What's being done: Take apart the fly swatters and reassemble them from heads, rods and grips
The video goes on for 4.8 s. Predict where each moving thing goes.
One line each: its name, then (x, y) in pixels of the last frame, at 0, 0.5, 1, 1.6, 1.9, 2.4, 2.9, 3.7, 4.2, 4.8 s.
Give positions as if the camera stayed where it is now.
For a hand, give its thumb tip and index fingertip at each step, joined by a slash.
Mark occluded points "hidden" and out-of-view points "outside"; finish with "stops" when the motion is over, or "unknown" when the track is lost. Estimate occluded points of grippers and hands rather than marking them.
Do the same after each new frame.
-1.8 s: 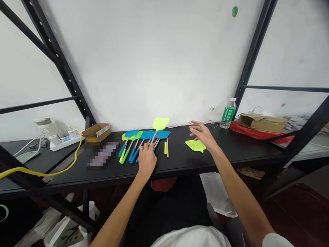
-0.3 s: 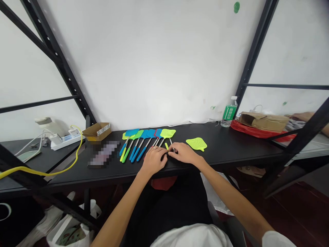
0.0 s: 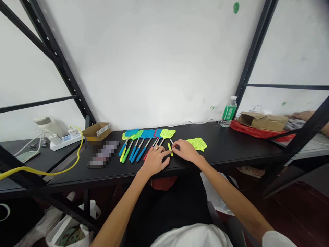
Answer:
metal telescopic rod: (172, 143) (174, 144) (174, 140) (185, 132) (185, 132) (186, 131) (185, 131) (175, 125) (182, 130) (180, 132)
left hand: (169, 158)/(172, 153) (170, 159)/(169, 158) (164, 153)/(170, 148) (165, 153)/(168, 150) stops
right hand: (173, 149)/(174, 149) (176, 150)/(181, 153) (177, 140)/(178, 146) (177, 137)/(178, 140) (177, 139)/(178, 141) (177, 140)/(177, 141) (177, 141)/(176, 142) (174, 143)/(172, 142) (179, 135)/(175, 133) (175, 138)/(172, 138)

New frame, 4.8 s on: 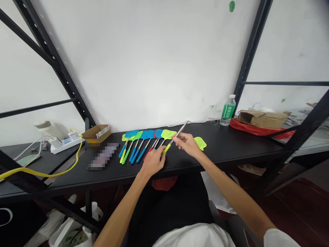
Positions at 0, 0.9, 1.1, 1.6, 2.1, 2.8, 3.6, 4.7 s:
lime swatter head: (200, 143) (200, 143) (200, 143) (200, 143) (200, 143) (200, 143) (195, 143) (198, 128)
right hand: (174, 139)/(171, 139) (179, 133)/(177, 134) (178, 135)/(176, 136) (177, 136)/(178, 138) (177, 136)/(177, 134) (178, 136)/(177, 137) (193, 147)/(195, 132) (198, 125)/(200, 126)

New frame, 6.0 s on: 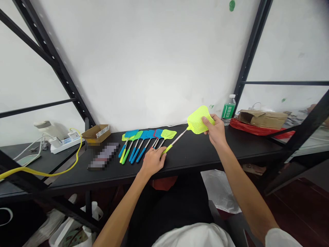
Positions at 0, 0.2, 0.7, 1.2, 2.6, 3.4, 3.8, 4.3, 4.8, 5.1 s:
lime swatter head: (200, 120) (200, 120) (201, 121) (200, 120) (196, 123) (186, 130) (181, 136) (180, 136) (171, 134) (171, 135)
metal telescopic rod: (179, 137) (179, 137) (179, 139) (179, 139) (178, 139) (174, 142) (173, 145) stops
lime swatter grip: (168, 149) (168, 149) (168, 149) (168, 149) (167, 148) (166, 151) (166, 155) (165, 155) (175, 160) (176, 159)
lime fly swatter: (163, 141) (163, 141) (163, 141) (163, 141) (163, 141) (163, 141) (163, 141) (162, 142) (171, 146) (171, 146)
red fly swatter: (155, 141) (155, 141) (155, 141) (155, 141) (155, 141) (155, 141) (155, 141) (156, 141) (166, 144) (165, 144)
blue fly swatter: (157, 142) (157, 142) (157, 142) (157, 142) (157, 142) (157, 142) (157, 142) (158, 142) (169, 147) (169, 147)
left hand: (165, 154)/(167, 150) (164, 154)/(167, 150) (164, 154)/(167, 150) (164, 154)/(167, 150) (162, 153)/(166, 149) (165, 153)/(166, 149) (167, 155)/(168, 150) (162, 150)/(160, 150) (171, 158)/(172, 154) (171, 158)/(172, 154)
right hand: (203, 117)/(205, 119) (203, 118)/(205, 119) (203, 119)/(205, 119) (203, 119)/(203, 119) (198, 122)/(198, 122) (181, 137)/(185, 123) (174, 154)/(170, 144) (173, 155)/(169, 145) (172, 154)/(168, 147) (171, 154)/(168, 148)

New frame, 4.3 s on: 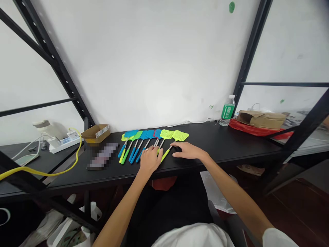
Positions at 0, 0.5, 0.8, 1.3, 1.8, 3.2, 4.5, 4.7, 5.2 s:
lime swatter head: (180, 136) (171, 135) (171, 135) (176, 133) (178, 132) (188, 130) stops
metal telescopic rod: (173, 143) (173, 146) (173, 146) (176, 144) (179, 142) (187, 138) stops
lime swatter grip: (165, 155) (175, 160) (176, 160) (177, 157) (181, 154) hidden hidden hidden hidden
lime fly swatter: (162, 142) (171, 146) (171, 147) (174, 146) (172, 146) (176, 143) (180, 142) stops
red fly swatter: (156, 141) (167, 144) (166, 144) (160, 144) (162, 143) (168, 144) stops
blue fly swatter: (158, 142) (169, 147) (169, 147) (164, 145) (170, 145) (174, 141) stops
blue fly swatter: (126, 142) (126, 142) (126, 142) (126, 142) (126, 142) (127, 141) (134, 144) stops
lime fly swatter: (125, 145) (125, 145) (125, 145) (125, 145) (125, 145) (129, 142) (141, 144) (142, 144) (144, 144)
green fly swatter: (131, 144) (131, 144) (131, 144) (131, 144) (131, 144) (135, 142) (146, 143) stops
blue fly swatter: (137, 143) (137, 143) (137, 143) (137, 143) (137, 143) (140, 142) (152, 143) stops
blue fly swatter: (141, 143) (141, 143) (141, 143) (141, 143) (141, 143) (144, 142) (161, 144) stops
blue fly swatter: (147, 143) (147, 143) (147, 143) (147, 143) (147, 143) (147, 143) (164, 145) stops
left hand: (162, 150)/(160, 150) (171, 158)/(172, 154) (171, 158)/(172, 154) (166, 155)/(166, 149) (163, 157)/(171, 148) (141, 151)/(137, 145) (160, 152)/(151, 146) (160, 152)/(152, 146) (162, 152)/(154, 146)
right hand: (174, 155)/(170, 145) (172, 154)/(168, 147) (171, 154)/(168, 148) (175, 155)/(173, 148) (177, 153)/(176, 147) (172, 159)/(172, 148) (175, 158)/(173, 143) stops

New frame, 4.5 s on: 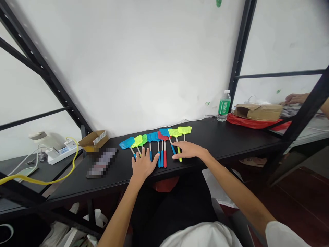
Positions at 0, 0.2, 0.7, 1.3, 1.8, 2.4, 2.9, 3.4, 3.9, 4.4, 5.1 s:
lime swatter head: (185, 130) (185, 130) (185, 130) (185, 130) (174, 133) (172, 134) (168, 136) (171, 135) (176, 135) (172, 121) (191, 121)
metal telescopic rod: (184, 138) (184, 138) (184, 138) (184, 138) (175, 141) (174, 142) (173, 146) (175, 145) (178, 145) (174, 136) (174, 139)
lime swatter grip: hidden hidden hidden hidden hidden (176, 155) (180, 159) (181, 159) (182, 160) (178, 156) (164, 152)
lime fly swatter: (178, 142) (178, 142) (178, 142) (177, 143) (171, 145) (170, 145) (168, 148) (169, 147) (165, 144) stops
red fly swatter: (164, 146) (164, 146) (164, 146) (164, 146) (162, 147) (160, 147) (159, 147) (158, 145) stops
blue fly swatter: (171, 142) (171, 142) (171, 142) (169, 143) (164, 145) (163, 145) (162, 146) (163, 144) (161, 143) stops
blue fly swatter: (162, 146) (162, 146) (162, 146) (162, 147) (162, 146) (160, 146) (159, 147) (159, 146) (156, 145) stops
left hand: (158, 154)/(149, 149) (159, 155)/(151, 149) (160, 154)/(152, 148) (160, 154)/(157, 151) (164, 158)/(161, 150) (169, 165)/(169, 153) (167, 164)/(168, 154) (177, 167)/(177, 158) (165, 161)/(167, 155) (165, 156)/(167, 151) (168, 152)/(170, 152)
right hand: (173, 159)/(171, 144) (173, 159)/(171, 144) (173, 161)/(170, 145) (173, 158)/(170, 145) (168, 162)/(165, 152) (170, 155)/(169, 148) (170, 153)/(171, 152) (177, 148)/(181, 149) (177, 148)/(182, 149) (175, 141)/(175, 145) (182, 126)/(176, 130)

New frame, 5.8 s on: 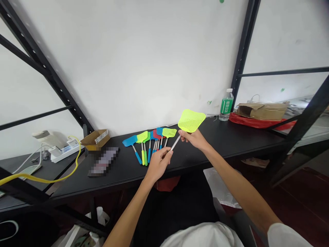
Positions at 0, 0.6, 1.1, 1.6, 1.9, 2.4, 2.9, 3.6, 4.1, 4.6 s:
lime swatter head: (191, 121) (195, 118) (209, 114) (210, 113) (209, 124) (202, 120) (205, 118) (204, 117) (220, 114) (214, 115)
metal telescopic rod: (175, 143) (177, 143) (178, 136) (173, 137) (172, 138) (171, 138) (175, 137) (173, 138) (176, 134) (171, 135)
lime swatter grip: (166, 156) (163, 165) (154, 155) (150, 152) (148, 150) (150, 151) hidden hidden (139, 151) (133, 152)
left hand: (172, 151)/(174, 156) (171, 150)/(173, 160) (162, 152)/(162, 156) (156, 150)/(155, 149) (153, 149)/(152, 148) (156, 149)/(155, 148) (157, 149)/(157, 150) (157, 150)/(153, 161) (149, 149)/(147, 148) (142, 149)/(139, 149)
right hand: (180, 131)/(181, 137) (183, 128)/(184, 132) (194, 119)/(194, 123) (192, 119)/(188, 125) (187, 123)/(181, 130) (183, 126)/(179, 131) (186, 124)/(183, 131) (187, 123)/(184, 130) (203, 115)/(200, 122) (197, 117)/(192, 123)

